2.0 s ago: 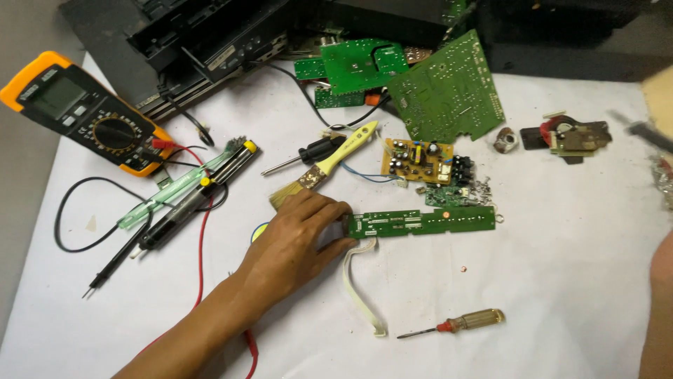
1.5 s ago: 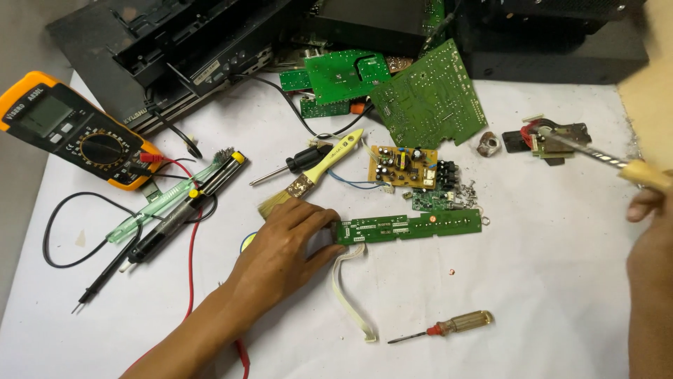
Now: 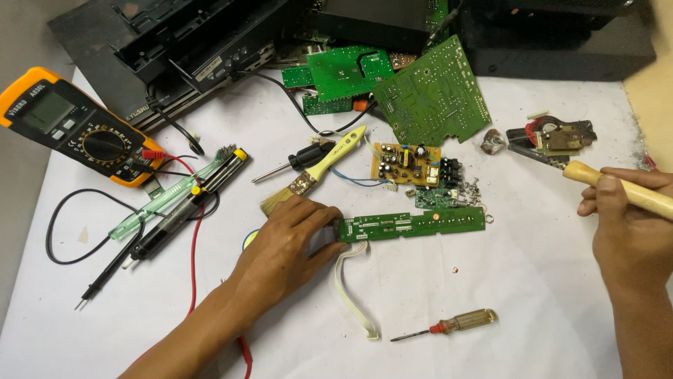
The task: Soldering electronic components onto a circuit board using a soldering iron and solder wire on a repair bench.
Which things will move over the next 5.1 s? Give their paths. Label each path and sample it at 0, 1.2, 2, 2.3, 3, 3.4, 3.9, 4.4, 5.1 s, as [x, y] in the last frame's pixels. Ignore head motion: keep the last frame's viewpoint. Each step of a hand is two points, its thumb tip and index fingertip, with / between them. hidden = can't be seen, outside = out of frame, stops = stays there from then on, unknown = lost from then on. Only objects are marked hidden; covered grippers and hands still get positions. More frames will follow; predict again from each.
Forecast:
soldering iron with wooden handle: [585, 174] [577, 173] [577, 173] [575, 172] [579, 178] [578, 179] [600, 176] [504, 223] [482, 233]
right hand: [610, 171]/[611, 175] [599, 173]/[604, 172] [596, 175]/[604, 172] [590, 174]/[599, 172] [607, 179]/[608, 179] [605, 181]/[608, 180] [645, 191]/[626, 179] [533, 219]/[531, 221] [501, 230]/[503, 229]

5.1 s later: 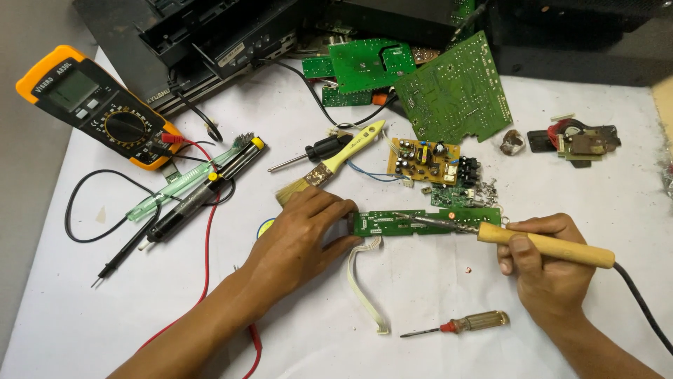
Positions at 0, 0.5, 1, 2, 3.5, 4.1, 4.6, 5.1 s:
blue and yellow solder wire spool: [267, 230] [267, 230] [267, 230] [267, 230] [284, 246] [360, 229] [366, 231] [367, 232]
left hand: [361, 237]/[355, 214] [361, 237]/[355, 214] [361, 237]/[355, 214] [362, 237]/[354, 215] [299, 268]/[291, 231] [370, 241]/[381, 214] stops
right hand: [517, 233]/[519, 232] [518, 232]/[520, 232] [518, 231]/[522, 231] [517, 231]/[522, 231] [529, 223]/[530, 224] [526, 225]/[526, 225] [519, 233]/[523, 231] [516, 234]/[520, 234]

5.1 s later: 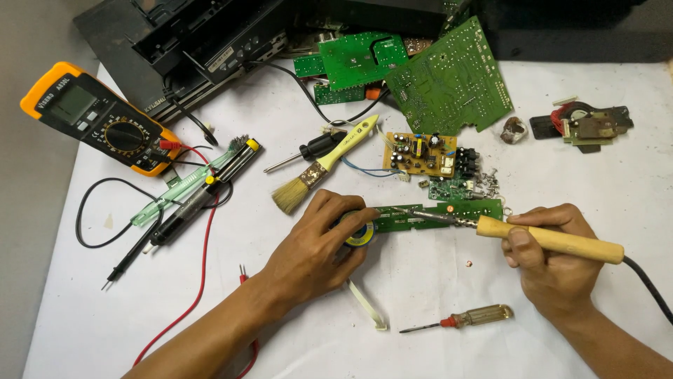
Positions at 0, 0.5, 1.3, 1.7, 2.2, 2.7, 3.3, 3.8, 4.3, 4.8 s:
soldering iron with wooden handle: [497, 228] [496, 228] [496, 228] [496, 229] [496, 228] [505, 225] outside outside [613, 188] [587, 196]
blue and yellow solder wire spool: [357, 230] [356, 230] [345, 226] [340, 224] [339, 223] [337, 223] [334, 221] [320, 212] [311, 208] [303, 219]
left hand: [363, 241]/[376, 211] [362, 242]/[374, 212] [359, 233]/[364, 205] [350, 229]/[356, 201] [350, 229]/[355, 200] [348, 227]/[354, 199] [344, 224]/[353, 197] [331, 218]/[340, 189] [320, 219]/[330, 187] [315, 233]/[316, 212]
right hand: [517, 226]/[522, 226] [515, 225]/[519, 226] [516, 226]/[521, 226] [515, 226]/[520, 226] [517, 226]/[522, 226] [528, 220]/[530, 220] outside/[672, 184] outside/[666, 194] [663, 198]/[643, 193] [626, 197]/[613, 199]

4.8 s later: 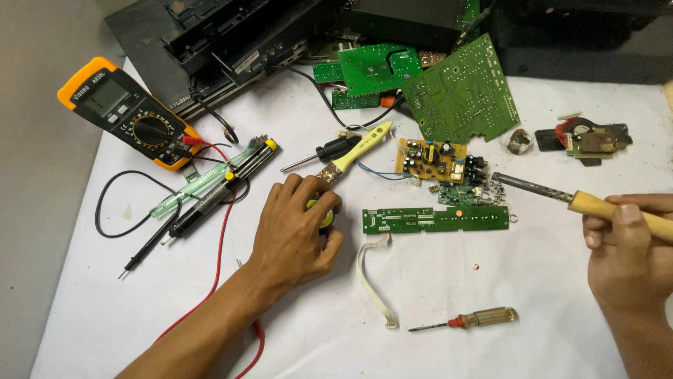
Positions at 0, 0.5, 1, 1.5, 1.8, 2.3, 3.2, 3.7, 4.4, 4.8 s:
soldering iron with wooden handle: [589, 205] [576, 209] [522, 239] [515, 248] [515, 248] [513, 247] [516, 245] [522, 242] [551, 221] [624, 181]
blue and yellow solder wire spool: [320, 216] [322, 230] stops
left hand: [330, 230]/[332, 210] [357, 236]/[362, 204] [371, 233]/[366, 207] stops
right hand: [626, 207]/[613, 209] [612, 208]/[605, 209] [549, 241]/[551, 233] [535, 252]/[543, 240] [536, 252]/[543, 239] [532, 253]/[538, 238] [537, 251]/[544, 237] [543, 246]/[548, 234] [580, 222]/[579, 221] outside/[656, 185]

